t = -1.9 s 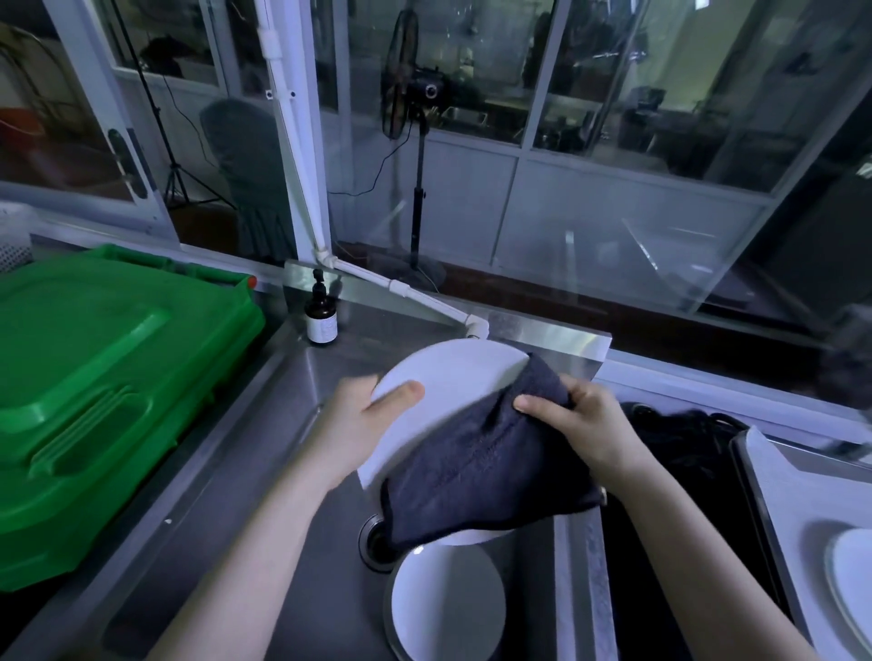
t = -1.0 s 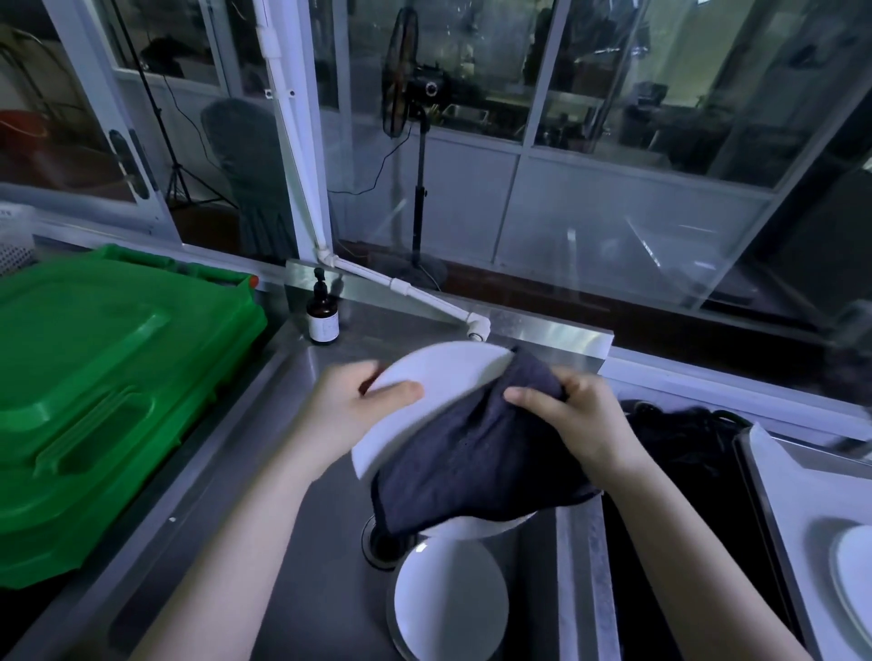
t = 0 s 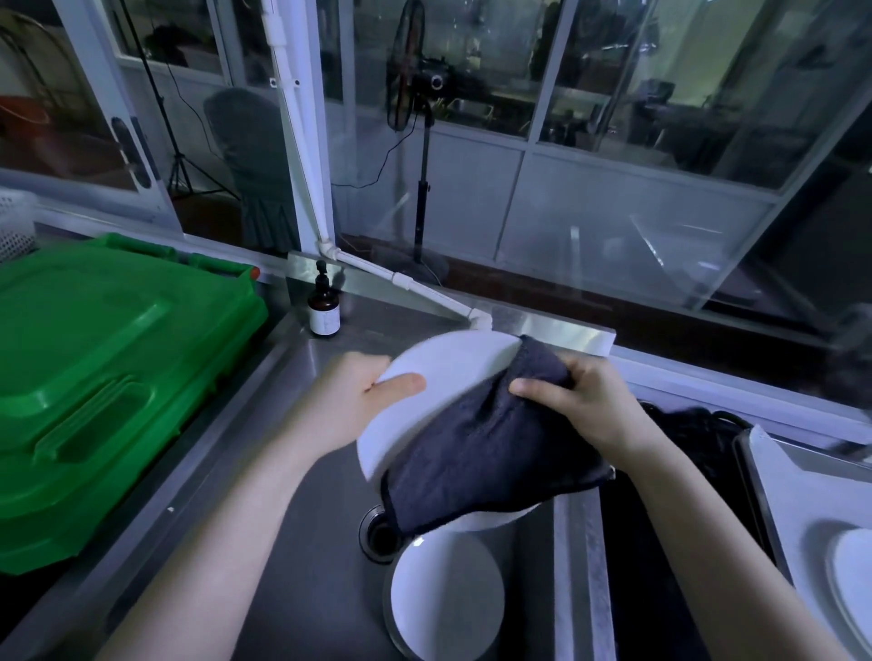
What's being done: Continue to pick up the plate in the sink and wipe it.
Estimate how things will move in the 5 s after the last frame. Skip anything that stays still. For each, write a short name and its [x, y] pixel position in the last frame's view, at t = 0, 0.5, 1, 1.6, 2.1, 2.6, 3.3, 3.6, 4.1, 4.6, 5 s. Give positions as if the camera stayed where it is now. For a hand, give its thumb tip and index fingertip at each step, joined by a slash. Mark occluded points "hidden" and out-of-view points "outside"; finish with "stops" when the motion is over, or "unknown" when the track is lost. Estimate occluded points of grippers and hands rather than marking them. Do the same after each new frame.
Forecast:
white round plate: [466, 431] [476, 414] [464, 434] [433, 441] [437, 380] [434, 382] [447, 398] [415, 439] [410, 361] [407, 374] [439, 413]
dark gray and yellow cloth: [490, 447] [490, 443] [489, 451] [478, 465] [463, 431] [474, 439] [455, 455] [479, 446] [464, 443] [465, 455] [484, 383]
left hand: [422, 377]/[365, 390] [404, 390]/[384, 430] [408, 368]/[408, 361] [411, 413]/[427, 390] [411, 391]/[408, 333] [406, 378]/[408, 333] [407, 374]/[420, 334] [412, 382]/[420, 336] [345, 342]/[349, 307] [333, 343]/[335, 309] [374, 359]/[379, 314]
right hand: [506, 387]/[521, 390] [538, 386]/[536, 401] [497, 395]/[511, 391] [463, 482]/[449, 433] [454, 397]/[456, 344] [447, 381]/[445, 332] [482, 354]/[478, 313] [446, 382]/[426, 335] [424, 506]/[419, 442] [485, 410]/[489, 360] [430, 403]/[411, 349]

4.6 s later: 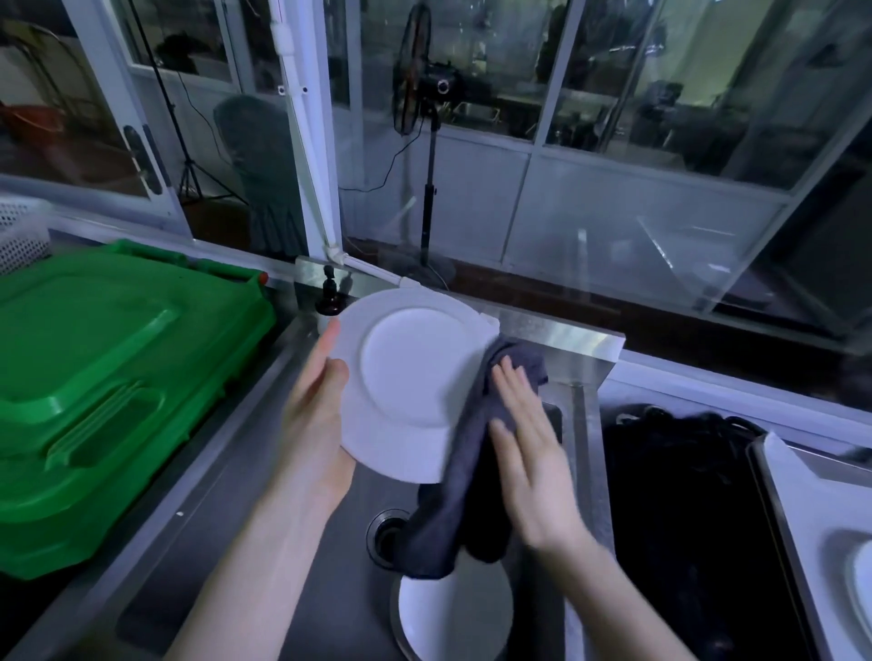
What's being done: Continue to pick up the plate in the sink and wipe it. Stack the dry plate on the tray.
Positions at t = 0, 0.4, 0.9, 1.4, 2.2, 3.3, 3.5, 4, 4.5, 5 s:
white round plate: [416, 382] [447, 420] [431, 406] [485, 427] [608, 453] outside outside outside outside outside
dark gray and yellow cloth: [474, 463] [493, 391] [501, 481] [540, 504] [817, 606] outside outside outside outside outside
left hand: [342, 351]/[343, 316] [382, 367]/[387, 322] [357, 364]/[361, 326] [430, 387]/[442, 353] [583, 398]/[572, 372] outside outside [849, 585]/outside [857, 595]/[869, 566] [782, 554]/[808, 541]
right hand: [494, 418]/[498, 368] [439, 411]/[419, 356] [504, 454]/[499, 397] [530, 425]/[524, 379] [734, 528]/[745, 486] outside outside outside outside outside

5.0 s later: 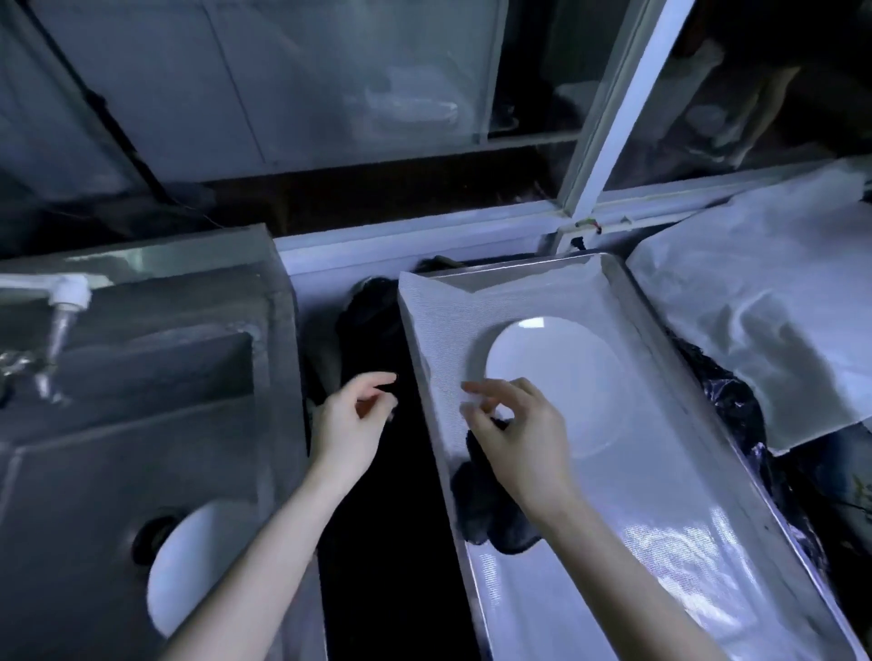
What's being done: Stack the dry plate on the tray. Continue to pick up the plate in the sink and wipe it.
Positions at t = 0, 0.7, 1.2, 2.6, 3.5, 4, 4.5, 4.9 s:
white round plate: [207, 567] [207, 567] [206, 568] [57, 556] outside outside outside outside
dark gray and yellow cloth: [490, 502] [247, 582] [277, 587] [166, 579] outside outside outside outside
left hand: [386, 400]/[397, 379] [114, 588]/[120, 568] [152, 600]/[153, 582] outside outside outside outside outside
right hand: [466, 405]/[460, 390] [170, 533]/[181, 515] [239, 527]/[254, 509] [135, 505]/[148, 515] outside outside outside outside

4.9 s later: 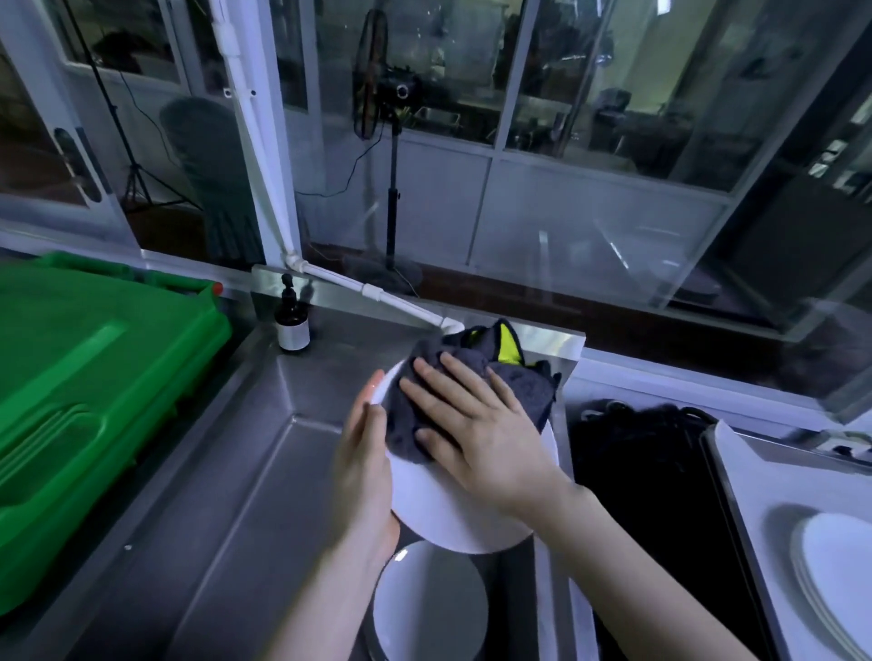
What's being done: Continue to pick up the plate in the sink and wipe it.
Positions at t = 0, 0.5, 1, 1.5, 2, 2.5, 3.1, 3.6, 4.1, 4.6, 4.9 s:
white round plate: [467, 454] [465, 452] [428, 434] [460, 442] [499, 462] [452, 427] [447, 412] [451, 461] [434, 463] [458, 415] [457, 425]
dark gray and yellow cloth: [474, 388] [469, 437] [479, 424] [540, 439] [560, 444] [523, 482] [517, 491] [546, 447] [530, 459] [513, 492] [540, 446]
left hand: [377, 402]/[389, 367] [376, 402]/[390, 372] [349, 386]/[356, 357] [392, 390]/[400, 352] [432, 394]/[457, 356] [371, 376]/[384, 340] [356, 367]/[366, 328] [398, 374]/[428, 341] [391, 372]/[423, 345] [390, 408]/[384, 381] [395, 377]/[409, 364]
right hand: [424, 429]/[408, 383] [413, 489]/[383, 433] [482, 451]/[489, 414] [563, 394]/[573, 385] [539, 358]/[560, 320] [523, 419]/[552, 369] [527, 398]/[522, 397] [481, 370]/[487, 325] [488, 401]/[495, 375] [531, 399]/[533, 394] [514, 378]/[525, 357]

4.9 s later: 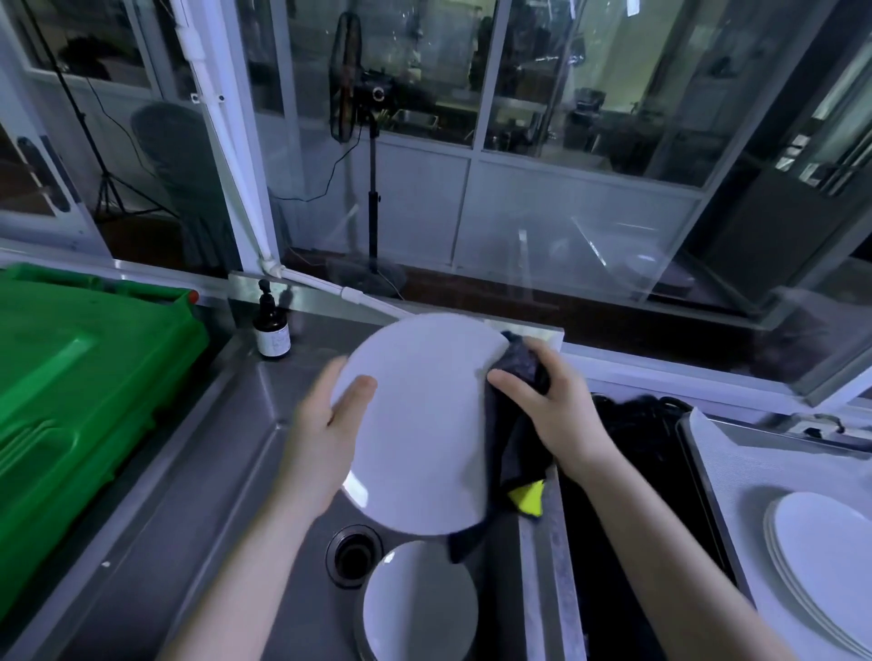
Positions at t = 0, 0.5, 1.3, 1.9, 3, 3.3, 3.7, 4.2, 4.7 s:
white round plate: [433, 423] [413, 412] [427, 397] [421, 437] [432, 441] [423, 453] [413, 450] [430, 420] [435, 414]
dark gray and yellow cloth: [515, 439] [483, 488] [471, 481] [497, 467] [518, 451] [512, 448] [504, 451] [492, 475] [502, 461]
left hand: [370, 378]/[384, 364] [333, 373]/[348, 353] [368, 386]/[358, 360] [366, 394]/[368, 393] [368, 391]/[357, 421] [366, 389]/[334, 430] [391, 372]/[344, 398] [358, 394]/[353, 370] [372, 390]/[352, 352]
right hand: [488, 374]/[498, 352] [483, 410]/[485, 397] [498, 384]/[499, 376] [481, 396]/[486, 382] [477, 384]/[485, 366] [467, 387]/[475, 360] [462, 391]/[471, 373] [496, 393]/[499, 376] [503, 371]/[505, 362]

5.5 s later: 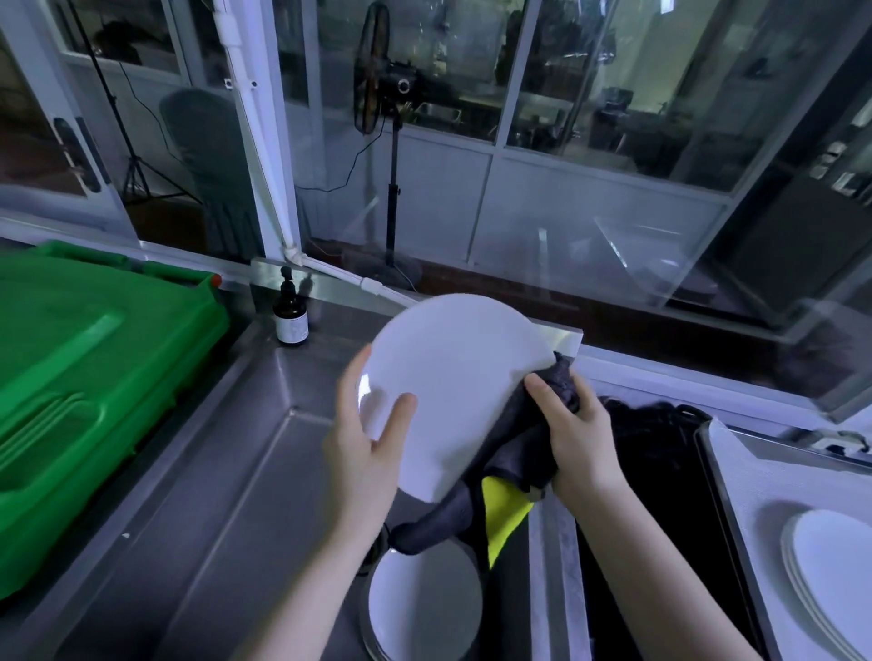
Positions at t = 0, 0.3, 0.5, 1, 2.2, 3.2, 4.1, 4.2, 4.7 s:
white round plate: [459, 401] [457, 414] [438, 454] [454, 411] [434, 411] [415, 398] [418, 430] [442, 438] [407, 420]
dark gray and yellow cloth: [507, 466] [533, 443] [537, 453] [526, 452] [440, 501] [443, 474] [436, 490] [438, 472] [456, 459]
left hand: [404, 393]/[371, 350] [413, 368]/[408, 320] [444, 392]/[460, 318] [402, 381]/[401, 356] [403, 395]/[388, 366] [368, 377]/[358, 333] [390, 399]/[382, 332] [395, 406]/[392, 344] [363, 385]/[352, 324]
right hand: [526, 378]/[532, 365] [513, 365]/[518, 354] [482, 383]/[488, 368] [518, 377]/[522, 365] [469, 425]/[471, 393] [450, 388]/[458, 337] [441, 378]/[436, 336] [399, 406]/[385, 363] [439, 365]/[432, 323]

